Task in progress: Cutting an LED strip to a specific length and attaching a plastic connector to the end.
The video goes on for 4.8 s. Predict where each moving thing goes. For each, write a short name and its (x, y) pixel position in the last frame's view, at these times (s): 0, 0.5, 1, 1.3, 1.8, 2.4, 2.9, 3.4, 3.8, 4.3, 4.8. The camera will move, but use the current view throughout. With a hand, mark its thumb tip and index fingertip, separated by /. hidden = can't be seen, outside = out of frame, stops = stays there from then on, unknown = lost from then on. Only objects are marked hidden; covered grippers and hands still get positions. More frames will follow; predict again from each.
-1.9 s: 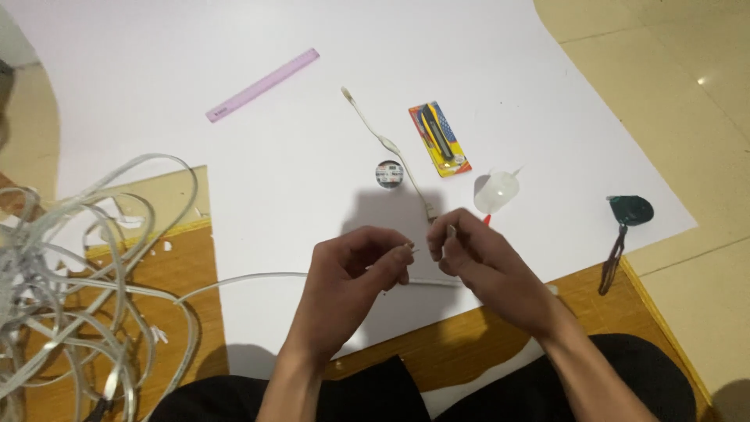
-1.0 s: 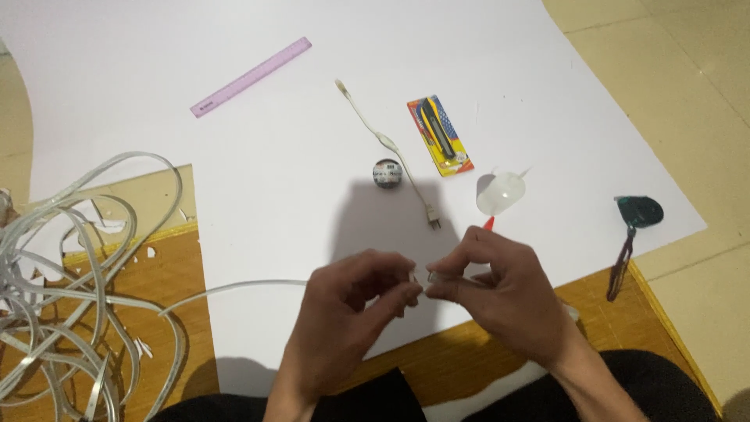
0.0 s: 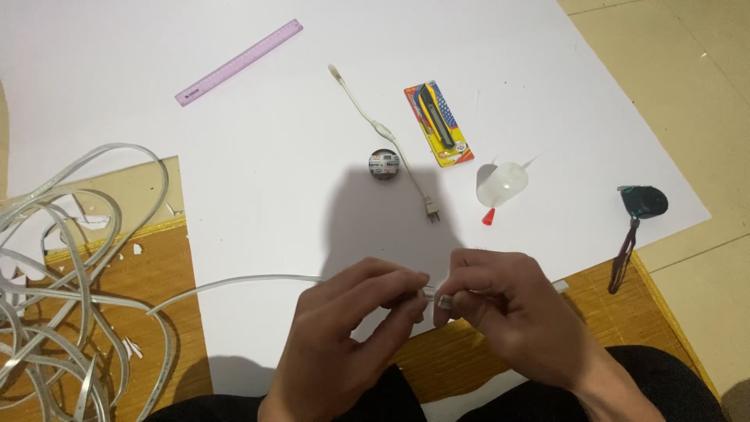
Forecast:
left hand: (419, 310)/(425, 287) (426, 317)/(435, 297) (427, 318)/(436, 296) (426, 319)/(440, 300) (421, 313)/(435, 292) (422, 310)/(434, 295) (422, 313)/(434, 295) (419, 317)/(433, 297) (420, 314)/(425, 298) (436, 331)/(445, 314) (438, 331)/(444, 311)

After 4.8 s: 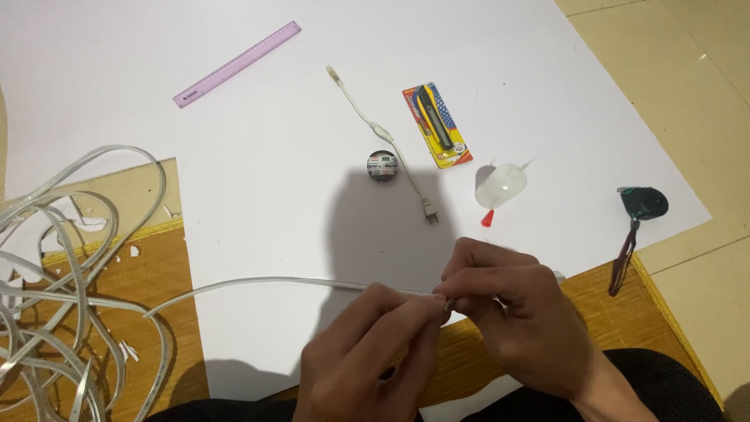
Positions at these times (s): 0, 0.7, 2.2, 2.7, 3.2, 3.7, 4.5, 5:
left hand: (436, 330)/(442, 311) (427, 326)/(437, 310) (426, 325)/(436, 316) (429, 324)/(440, 316) (431, 326)/(441, 321) (430, 319)/(442, 312) (425, 317)/(431, 316) (425, 312)/(433, 304)
right hand: (455, 307)/(432, 313) (452, 308)/(425, 317) (458, 313)/(430, 319) (459, 315)/(431, 324) (465, 321)/(439, 329) (456, 314)/(428, 321) (453, 308)/(428, 312) (455, 303)/(427, 300)

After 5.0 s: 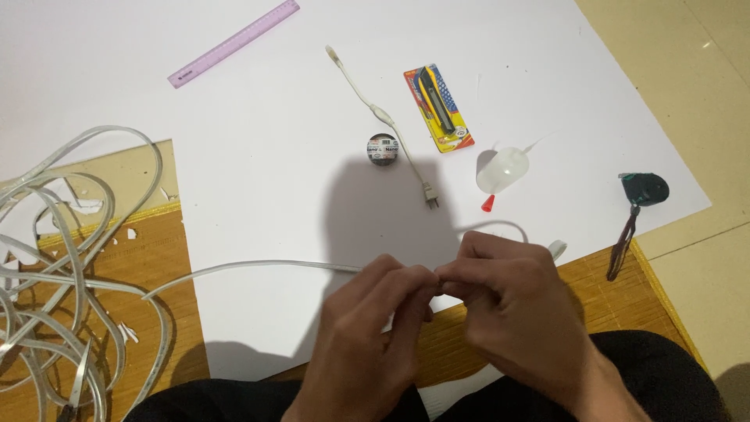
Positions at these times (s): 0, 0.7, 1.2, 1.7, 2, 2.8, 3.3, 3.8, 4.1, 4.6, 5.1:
clear LED strip: (442, 285) (458, 335) (472, 353) (480, 380) (478, 379) (472, 369) (465, 360) (459, 348) (454, 335) stops
left hand: (430, 296)/(438, 288) (441, 336)/(442, 336) (461, 351)/(453, 364) (469, 387)/(468, 405) (462, 394)/(462, 420) (460, 370)/(454, 394) (455, 353)/(440, 368) (453, 350)/(450, 360) (435, 329)/(429, 361) (438, 330)/(442, 334) (441, 327)/(444, 321)
right hand: (459, 288)/(431, 285) (469, 338)/(439, 341) (464, 361)/(453, 360) (462, 372)/(456, 388) (461, 369)/(457, 386) (463, 358)/(450, 371) (465, 354)/(442, 362) (468, 344)/(444, 352) (479, 345)/(435, 347) (478, 340)/(426, 337) (479, 338)/(436, 336)

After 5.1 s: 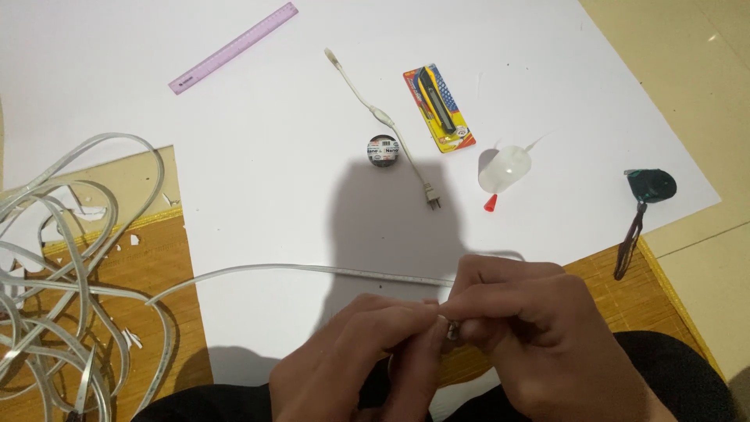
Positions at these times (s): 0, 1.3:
left hand: (439, 327)/(442, 321) (447, 311)/(445, 309)

